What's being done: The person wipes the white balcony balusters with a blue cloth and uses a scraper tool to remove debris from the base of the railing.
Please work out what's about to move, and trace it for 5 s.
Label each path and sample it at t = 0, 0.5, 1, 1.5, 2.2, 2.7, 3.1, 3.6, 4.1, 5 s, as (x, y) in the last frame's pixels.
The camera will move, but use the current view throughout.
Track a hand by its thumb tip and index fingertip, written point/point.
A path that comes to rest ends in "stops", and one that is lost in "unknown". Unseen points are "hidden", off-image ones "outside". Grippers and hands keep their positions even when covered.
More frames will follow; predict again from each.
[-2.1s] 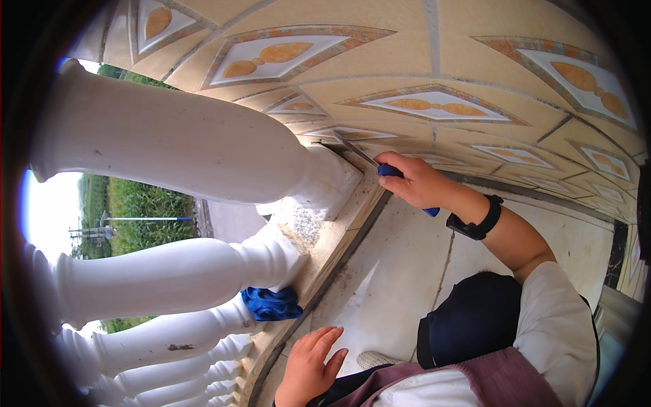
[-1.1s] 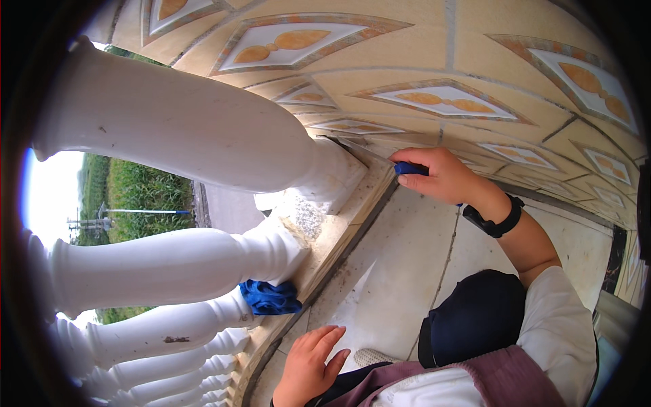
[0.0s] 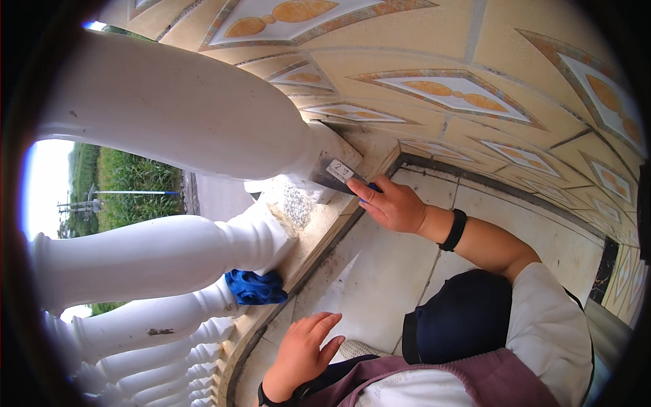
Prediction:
blue-handled metal scraper: (365, 189) (365, 211) (370, 213) (372, 202) (372, 204) (368, 209) (363, 199) (365, 205) (367, 216) (362, 208)
left hand: (342, 339)/(340, 318) (362, 236)/(358, 221) (353, 196)/(366, 198) (359, 187)/(371, 195) (357, 187)/(369, 195) (349, 192)/(363, 192) (346, 186)/(360, 185) (350, 188)/(364, 186) (345, 197)/(358, 198) (338, 188)/(356, 192)
right hand: (369, 209)/(354, 188) (373, 223)/(359, 196) (376, 224)/(361, 198) (376, 216)/(363, 185) (375, 212)/(362, 184) (373, 213)/(356, 189) (369, 211)/(354, 185) (367, 217)/(355, 188) (370, 233)/(365, 193) (363, 231)/(360, 198)

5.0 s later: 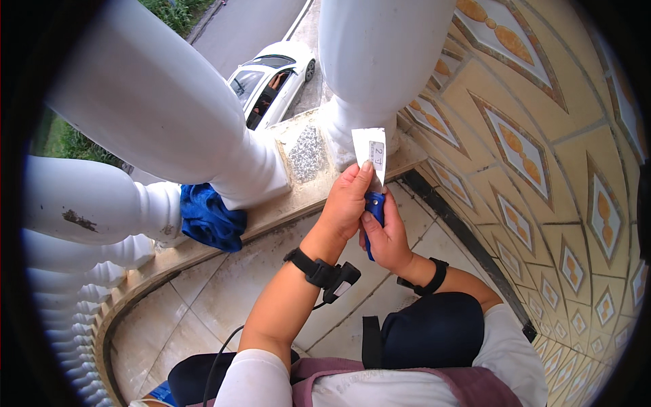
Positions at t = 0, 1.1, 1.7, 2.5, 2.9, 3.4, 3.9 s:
blue-handled metal scraper: (374, 195) (344, 224) (354, 221) (349, 228) (409, 193) (394, 185) (396, 173)
left hand: (365, 166)/(377, 178) (347, 195)/(347, 208) (356, 193)/(362, 201) (351, 201)/(352, 215) (353, 168)/(321, 144) (356, 145)/(313, 107) (360, 144)/(320, 107)
right hand: (365, 217)/(372, 187) (328, 248)/(330, 232) (338, 247)/(347, 221) (333, 246)/(336, 223) (405, 198)/(408, 186) (388, 186)/(390, 182) (398, 161)/(394, 172)

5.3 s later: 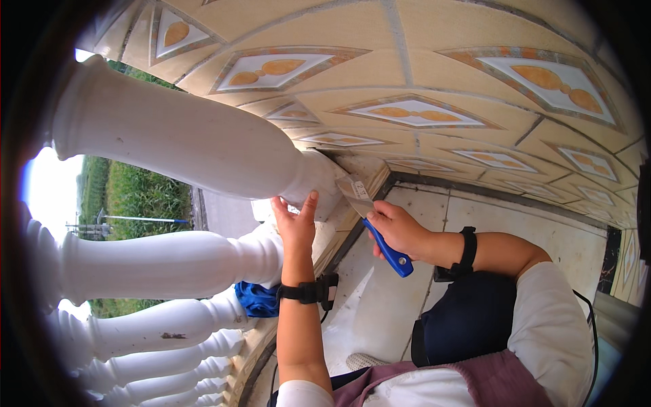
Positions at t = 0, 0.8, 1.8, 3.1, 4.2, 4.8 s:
blue-handled metal scraper: (369, 218) (260, 316) (206, 328) (337, 261) (303, 302) (291, 254)
blue cloth: (257, 299) (257, 299) (305, 209) (341, 189) (332, 234) (323, 198)
left hand: (315, 192)/(284, 183) (234, 296)/(247, 260) (194, 311)/(211, 304) (334, 246)/(340, 231) (302, 282)/(314, 265) (273, 231)/(287, 214)
right hand: (367, 211)/(371, 222) (276, 327)/(239, 287) (308, 141)/(295, 122) (313, 185)/(320, 149) (342, 191)/(332, 178) (309, 163)/(300, 135)

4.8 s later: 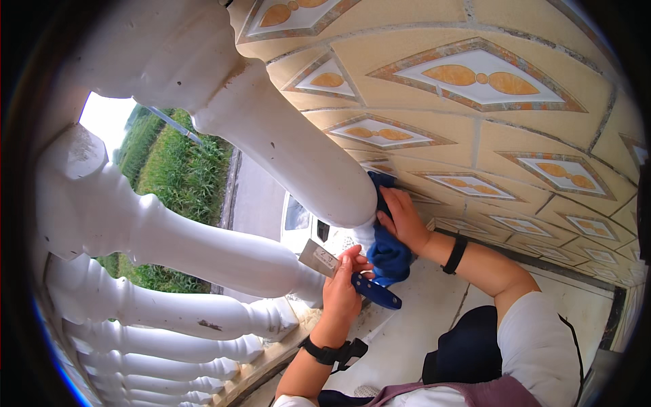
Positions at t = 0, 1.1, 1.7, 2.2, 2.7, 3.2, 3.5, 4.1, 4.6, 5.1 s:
blue-handled metal scraper: (353, 278) (379, 224) (356, 206) (355, 211) (353, 190) (388, 246) (388, 250) (375, 241) (359, 240) (355, 238)
blue cloth: (388, 239) (341, 254) (313, 277) (282, 288) (259, 288) (239, 288) (241, 287) (251, 283) (253, 282) (246, 281)
left hand: (344, 256)/(356, 246) (340, 276)/(310, 231) (304, 278)/(281, 250) (273, 284)/(251, 258) (248, 288)/(227, 262) (225, 288)/(208, 263) (227, 287)/(210, 262) (238, 282)/(219, 257) (247, 281)/(222, 254) (251, 287)/(225, 260)
right hand: (382, 210)/(381, 186) (383, 260)/(377, 214) (356, 229)/(360, 182) (354, 233)/(364, 195) (347, 228)/(359, 189) (381, 258)/(387, 244) (378, 261)/(384, 248) (365, 256)/(371, 240) (348, 252)/(351, 218) (338, 247)/(345, 217)

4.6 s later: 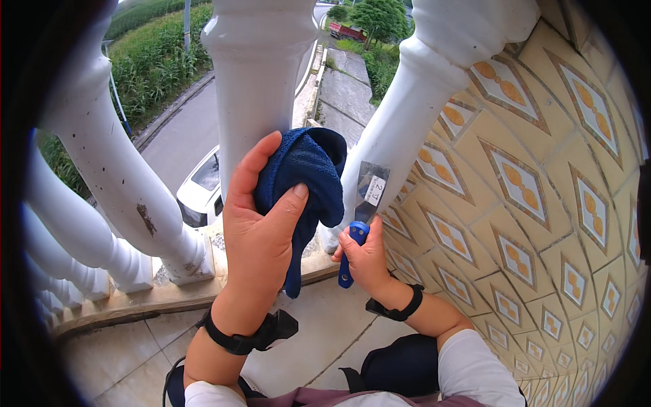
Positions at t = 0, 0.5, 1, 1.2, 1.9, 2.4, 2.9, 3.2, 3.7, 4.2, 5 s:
blue-handled metal scraper: (360, 224) (366, 219) (352, 219) (412, 222) (432, 227) (429, 242) (430, 248) (440, 250) (429, 246) (421, 240) (421, 248)
blue cloth: (304, 193) (300, 187) (308, 201) (323, 186) (344, 205) (404, 190) (427, 141) (441, 124) (472, 114) (450, 119) (487, 77)
left hand: (302, 188)/(281, 138) (304, 198)/(284, 145) (308, 201)/(284, 148) (324, 189)/(291, 139) (352, 238)/(364, 231) (410, 173)/(433, 165) (437, 89)/(453, 86) (428, 93)/(465, 90) (451, 96)/(498, 89) (441, 101)/(467, 88) (498, 27)/(536, 26)
right hand: (344, 228)/(362, 202) (348, 218)/(365, 197) (337, 224)/(359, 197) (392, 228)/(408, 205) (415, 232)/(433, 215) (413, 249)/(423, 232) (408, 250)/(431, 236) (423, 249)/(433, 242) (416, 252)/(428, 237) (406, 246)/(418, 230) (406, 256)/(418, 241)

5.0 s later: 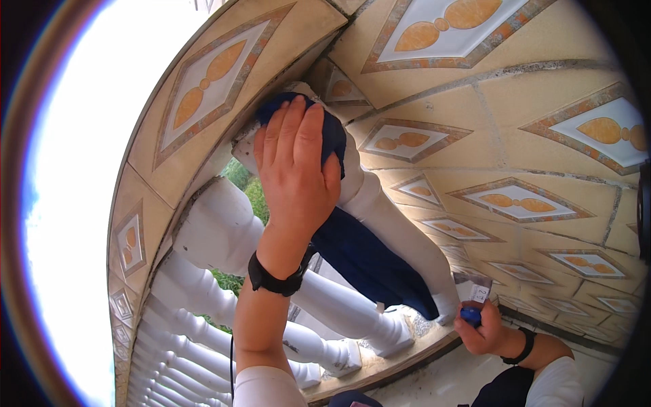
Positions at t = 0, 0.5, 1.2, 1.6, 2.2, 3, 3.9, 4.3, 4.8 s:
blue-handled metal scraper: (472, 308) (454, 322) (482, 305) (480, 306) (487, 306) (485, 311) (473, 298) (471, 301) (486, 298)
blue cloth: (338, 219) (335, 265) (317, 239) (379, 225) (324, 255) (347, 264) (349, 251) (394, 249) (360, 260)
left hand: (322, 149)/(316, 105) (323, 230)/(328, 208) (257, 219)/(248, 188) (361, 166)/(370, 140) (301, 223)/(310, 196) (326, 252)/(318, 230) (316, 240)/(310, 213) (376, 192)/(379, 184) (309, 227)/(313, 213)
right hand: (458, 321)/(464, 305) (439, 336)/(440, 317) (466, 317)/(471, 301) (464, 319)/(469, 304) (469, 319)/(474, 311) (468, 323)/(473, 306) (462, 312)/(466, 295) (458, 313)/(464, 297) (473, 312)/(479, 295)

